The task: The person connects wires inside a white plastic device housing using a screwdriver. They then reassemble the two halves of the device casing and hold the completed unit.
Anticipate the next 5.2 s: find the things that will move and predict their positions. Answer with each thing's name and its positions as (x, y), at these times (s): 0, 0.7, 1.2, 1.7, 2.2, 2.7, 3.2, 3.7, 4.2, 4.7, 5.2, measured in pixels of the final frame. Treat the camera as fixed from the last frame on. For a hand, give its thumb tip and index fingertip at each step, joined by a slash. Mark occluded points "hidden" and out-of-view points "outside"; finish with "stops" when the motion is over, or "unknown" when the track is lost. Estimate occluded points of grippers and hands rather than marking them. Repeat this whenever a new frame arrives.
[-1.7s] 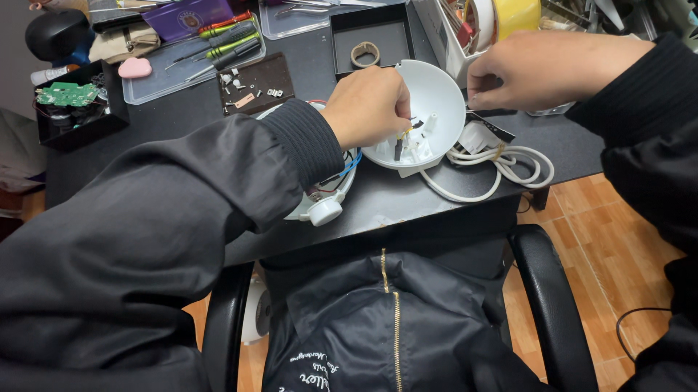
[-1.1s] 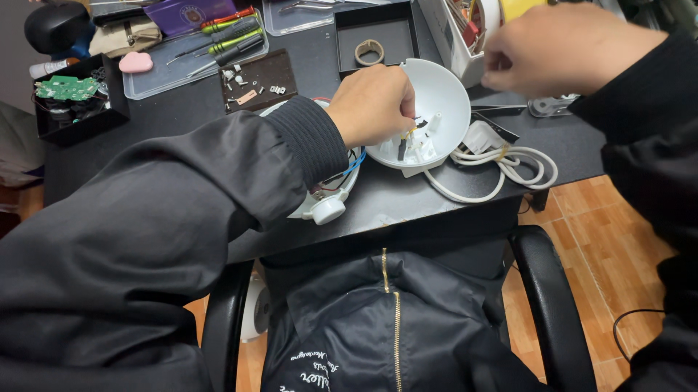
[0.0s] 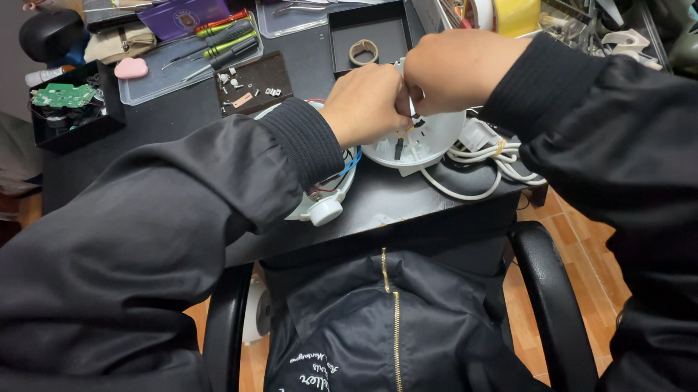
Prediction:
right hand: (423, 102)/(442, 106) (421, 106)/(439, 105) (422, 114)/(440, 113) (417, 111)/(434, 112) (414, 107)/(426, 116) (413, 103)/(420, 116) (422, 103)/(431, 116) (428, 115)/(434, 118) (414, 104)/(444, 114) (408, 108)/(441, 123) (420, 116)/(434, 123)

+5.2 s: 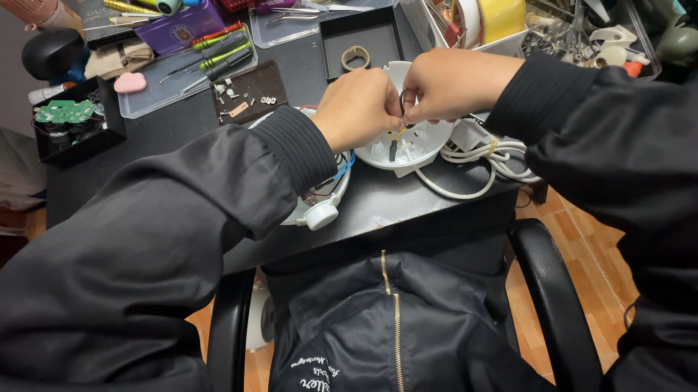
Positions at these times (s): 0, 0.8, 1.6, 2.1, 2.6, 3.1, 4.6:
left hand: (399, 126)/(394, 128) (397, 126)/(397, 127) (398, 98)/(397, 104) (391, 103)/(385, 104) (400, 105)/(400, 105) (392, 114)/(406, 106) (391, 134)/(407, 112)

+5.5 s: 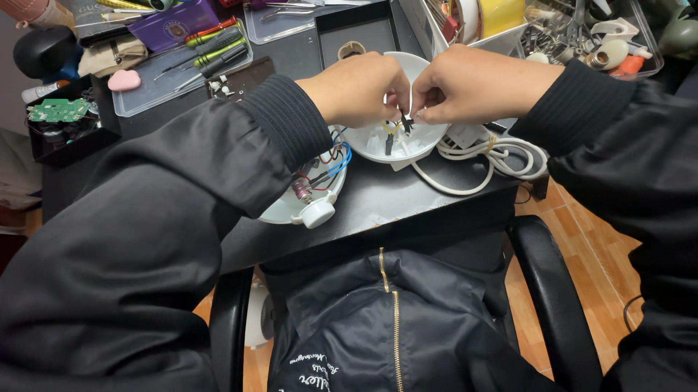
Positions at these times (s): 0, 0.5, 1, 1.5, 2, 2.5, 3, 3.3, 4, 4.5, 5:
left hand: (395, 117)/(404, 117) (395, 113)/(397, 117) (393, 106)/(387, 112) (388, 105)/(391, 111) (388, 103)/(388, 111) (391, 107)/(391, 114) (390, 123)/(396, 117) (389, 113)/(398, 113) (389, 111)/(389, 111) (390, 114)/(386, 115) (393, 115)/(389, 116)
right hand: (426, 115)/(425, 122) (426, 115)/(434, 125) (410, 118)/(414, 114) (418, 128)/(426, 128) (409, 123)/(446, 123) (410, 122)/(420, 120) (417, 114)/(417, 118) (415, 115)/(418, 116) (414, 109)/(419, 110) (419, 107)/(419, 110) (417, 105)/(417, 105)

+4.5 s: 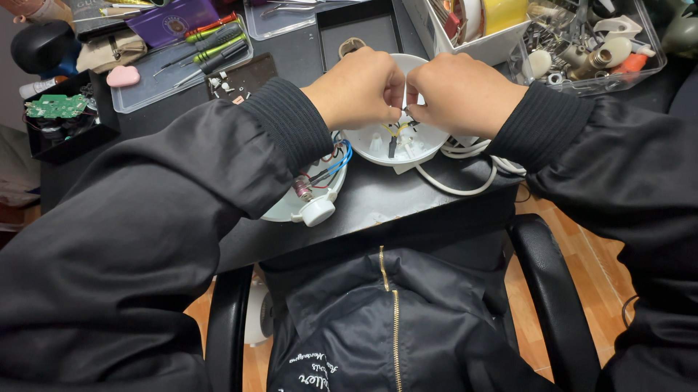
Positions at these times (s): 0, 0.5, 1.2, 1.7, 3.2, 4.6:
right hand: (420, 105)/(420, 109) (418, 104)/(418, 103) (416, 104)/(425, 115) (407, 101)/(423, 112) (399, 116)/(409, 117) (408, 108)/(410, 113)

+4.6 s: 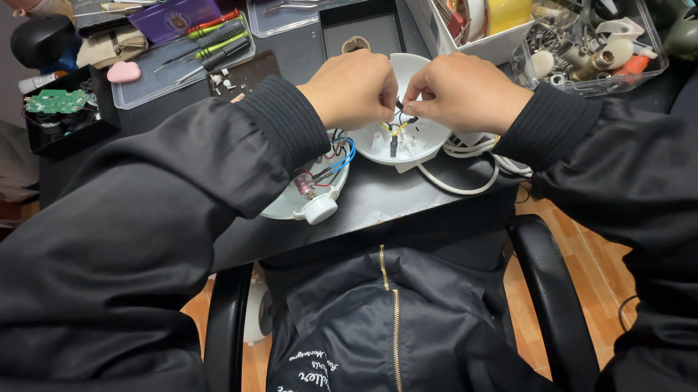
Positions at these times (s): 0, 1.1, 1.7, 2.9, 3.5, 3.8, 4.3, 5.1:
left hand: (382, 113)/(386, 116) (390, 100)/(394, 85) (389, 103)/(388, 105) (393, 103)/(390, 107) (394, 123)/(394, 125) (393, 124)/(393, 127) (392, 105)/(392, 108) (394, 116)/(398, 112)
right hand: (410, 107)/(412, 112) (411, 106)/(414, 111) (406, 107)/(411, 106) (413, 113)/(415, 109) (424, 107)/(421, 108) (424, 107)/(418, 109) (413, 106)/(421, 113) (414, 116)/(417, 118)

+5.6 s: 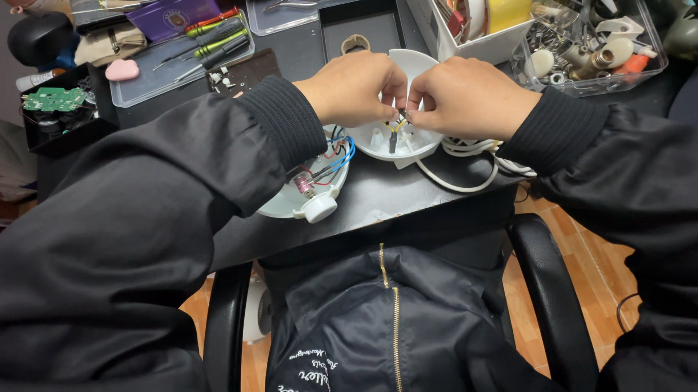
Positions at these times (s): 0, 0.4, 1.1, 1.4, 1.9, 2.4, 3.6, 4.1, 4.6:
left hand: (393, 115)/(396, 112) (395, 114)/(398, 111) (397, 117)/(395, 112) (393, 118)/(390, 116) (397, 118)/(394, 119) (392, 113)/(399, 117) (396, 118)/(397, 117) (396, 123)/(391, 99) (393, 123)/(390, 99)
right hand: (414, 114)/(421, 119) (417, 110)/(420, 114) (420, 106)/(421, 105) (419, 110)/(420, 111) (415, 108)/(420, 102) (419, 105)/(426, 101) (416, 108)/(421, 118) (415, 109)/(423, 116) (415, 111)/(416, 116)

